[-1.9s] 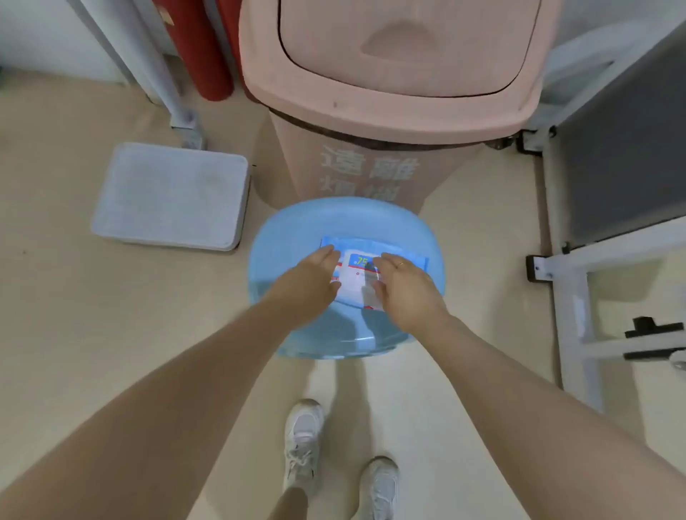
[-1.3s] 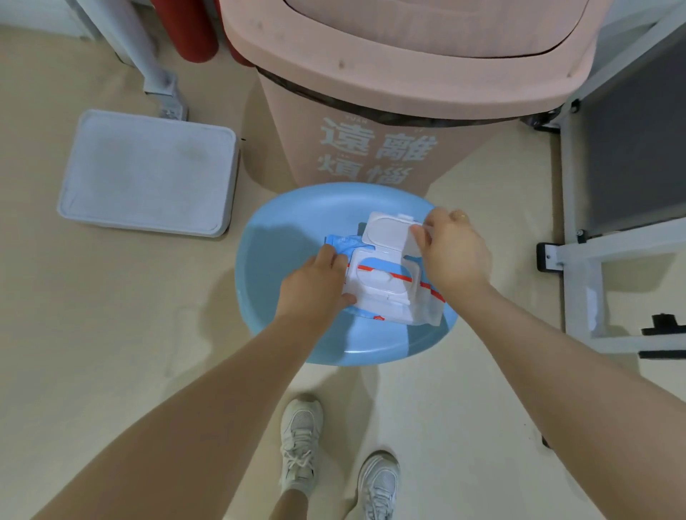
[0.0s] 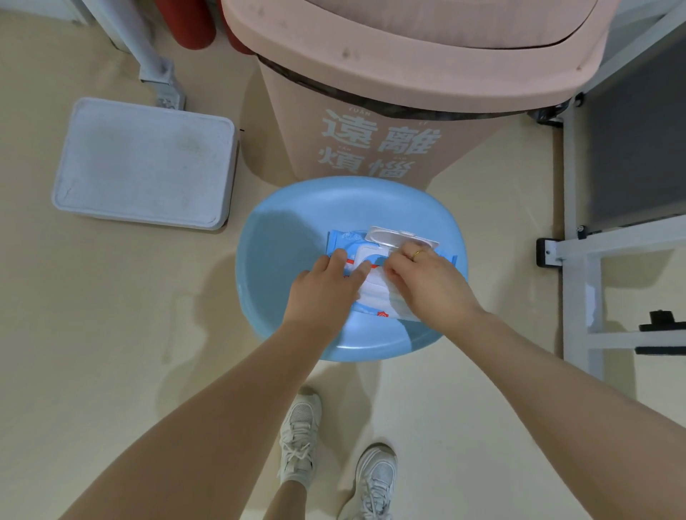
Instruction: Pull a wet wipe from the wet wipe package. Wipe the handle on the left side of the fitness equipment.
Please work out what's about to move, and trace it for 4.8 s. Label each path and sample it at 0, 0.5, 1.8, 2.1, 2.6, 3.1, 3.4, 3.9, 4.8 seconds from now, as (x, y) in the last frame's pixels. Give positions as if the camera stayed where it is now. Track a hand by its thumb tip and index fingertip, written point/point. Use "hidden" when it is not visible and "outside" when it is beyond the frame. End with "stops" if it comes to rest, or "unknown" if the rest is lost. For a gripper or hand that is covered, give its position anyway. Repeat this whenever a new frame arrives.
blue and white wet wipe package: (377, 277) (376, 271) (382, 268) (381, 270) (421, 286) (437, 300) (431, 312) (431, 312) hidden
white wet wipe: hidden hidden (413, 264) (410, 279) (501, 266) (525, 310) hidden hidden hidden
left hand: (351, 296)/(363, 257) (343, 327)/(356, 285) (338, 316)/(355, 275) (332, 321)/(360, 286) (375, 267)/(397, 232) (444, 255)/(448, 244) unknown
right hand: (396, 273)/(390, 271) (395, 271)/(396, 251) (436, 270)/(434, 276) (420, 268)/(418, 269) (504, 244)/(521, 261) (543, 249)/(546, 276) unknown

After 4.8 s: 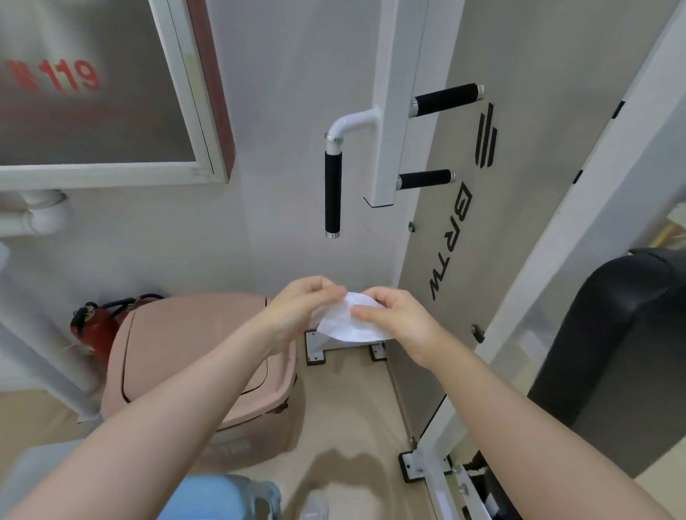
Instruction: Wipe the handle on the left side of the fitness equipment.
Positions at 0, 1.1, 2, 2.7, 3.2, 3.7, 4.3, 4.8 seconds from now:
white wet wipe: (349, 319) (331, 163) (326, 219) (331, 221) (327, 191) (338, 207) (349, 224) (343, 158)
left hand: (343, 296)/(334, 302) (331, 165)/(329, 160) (329, 163)/(328, 157) (328, 162)/(329, 157) (316, 159)/(327, 158) (311, 165)/(319, 161) (321, 166)/(326, 163) (331, 173)/(319, 147)
right hand: (352, 309)/(349, 306) (333, 159)/(329, 145) (320, 222)/(324, 213) (323, 218)/(327, 205) (336, 208)/(322, 198) (341, 192)/(336, 193) (361, 236)/(353, 233) (360, 143)/(332, 151)

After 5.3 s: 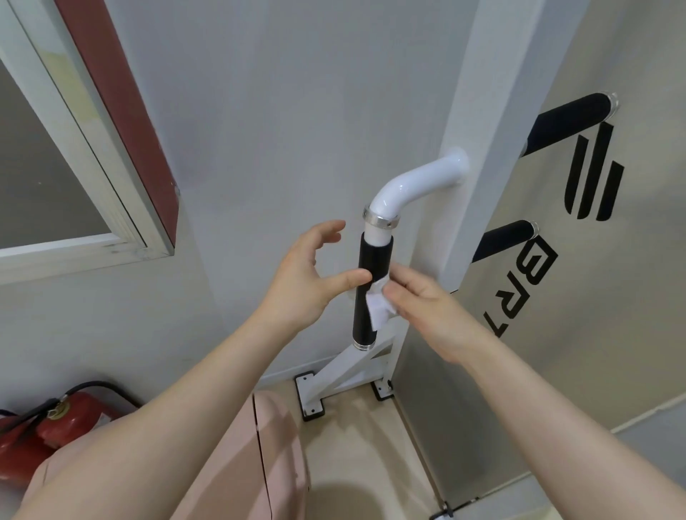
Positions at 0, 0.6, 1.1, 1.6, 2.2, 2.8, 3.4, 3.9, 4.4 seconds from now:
white wet wipe: (379, 307) (358, 308) (365, 333) (369, 275) (345, 206) (343, 303) (363, 314) stops
left hand: (366, 270)/(345, 221) (354, 268)/(348, 258) (364, 280)/(366, 279) (344, 263)/(356, 259) (309, 273)/(325, 264) (325, 270)/(338, 257) (352, 267)/(353, 260) (356, 267)/(354, 276) (358, 269)/(335, 246)
right hand: (377, 284)/(355, 265) (357, 298)/(355, 272) (358, 325)/(360, 302) (382, 307)/(366, 257) (376, 254)/(348, 226) (378, 321)/(349, 302) (368, 282)/(344, 280) (356, 292)/(349, 272) (351, 311)/(357, 288)

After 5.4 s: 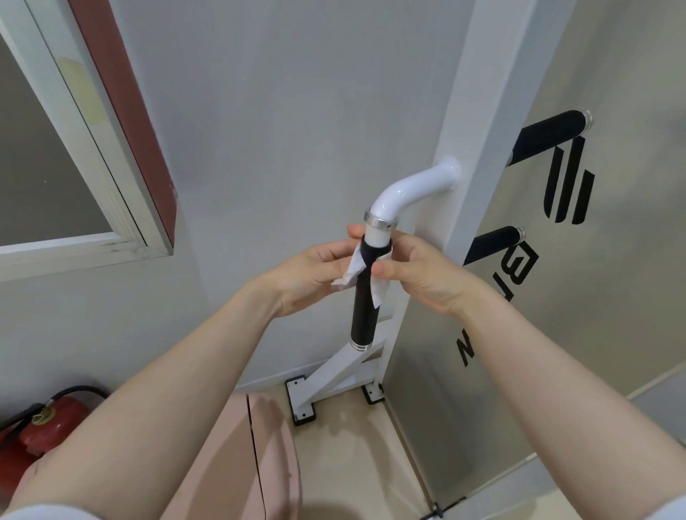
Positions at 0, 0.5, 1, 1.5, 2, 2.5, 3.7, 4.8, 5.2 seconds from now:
white wet wipe: (364, 271) (382, 254) (371, 304) (386, 393) (495, 293) (477, 225) (490, 224) (448, 273) (467, 265)
left hand: (377, 261)/(387, 257) (391, 250)/(388, 231) (382, 301)/(380, 281) (382, 386)/(387, 387) (466, 297)/(478, 274) (443, 244)/(450, 150) (420, 238)/(438, 161) (426, 236)/(437, 160) (426, 231)/(440, 158)
right hand: (358, 278)/(346, 242) (427, 235)/(374, 240) (380, 282)/(353, 284) (385, 361)/(376, 358) (509, 285)/(504, 285) (485, 257)/(469, 227) (493, 255)/(478, 229) (456, 260)/(450, 247) (468, 262)/(465, 251)

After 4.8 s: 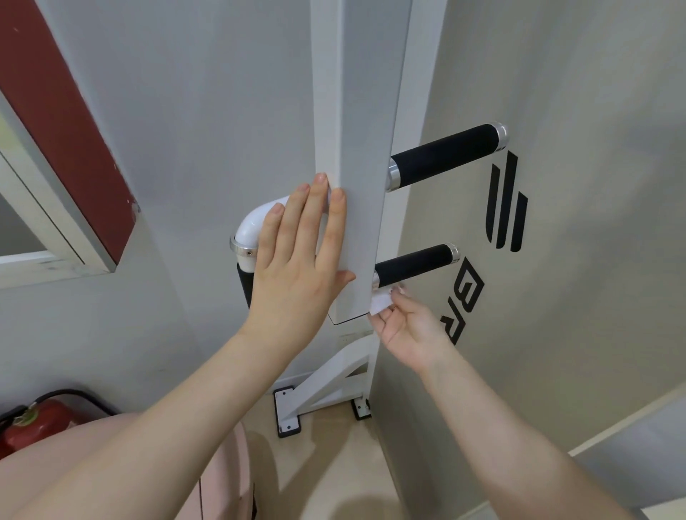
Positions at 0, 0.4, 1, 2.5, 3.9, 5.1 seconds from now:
white wet wipe: (382, 300) (402, 292) (402, 253) (416, 285) (465, 112) (468, 175)
left hand: (337, 263)/(322, 187) (335, 259)/(323, 184) (344, 259)/(323, 187) (338, 256)/(324, 186) (344, 186)/(352, 154) (354, 182)/(363, 152)
right hand: (391, 286)/(385, 272) (402, 288)/(401, 277) (419, 256)/(400, 253) (416, 292)/(415, 280) (472, 165)/(455, 123) (467, 192)/(461, 166)

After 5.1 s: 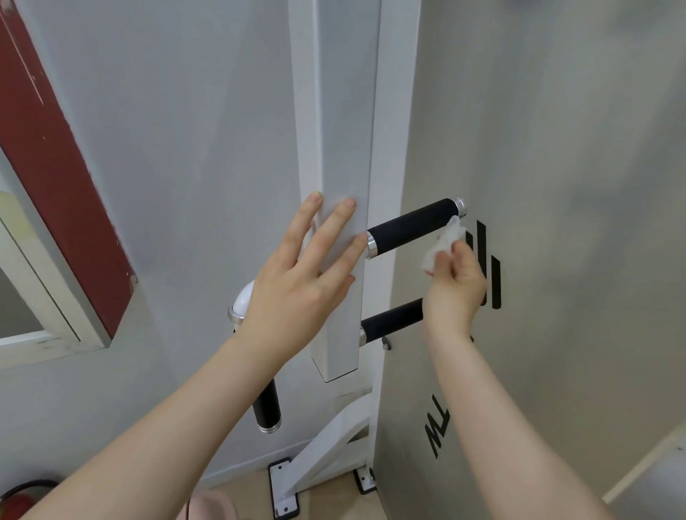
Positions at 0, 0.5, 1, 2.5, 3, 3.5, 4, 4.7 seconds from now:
white wet wipe: (444, 243) (426, 245) (415, 242) (452, 209) (406, 191) (395, 201) (383, 211) (449, 217)
left hand: (342, 258)/(349, 233) (339, 256)/(349, 229) (341, 260)/(352, 231) (325, 263)/(354, 226) (330, 264)/(353, 227) (330, 267)/(361, 232) (325, 269)/(362, 243) (308, 271)/(357, 232)
right hand: (445, 258)/(437, 235) (418, 261)/(417, 242) (399, 256)/(410, 221) (449, 230)/(440, 220) (411, 205)/(393, 206) (427, 197)/(394, 199) (399, 243)/(371, 225) (435, 233)/(437, 216)

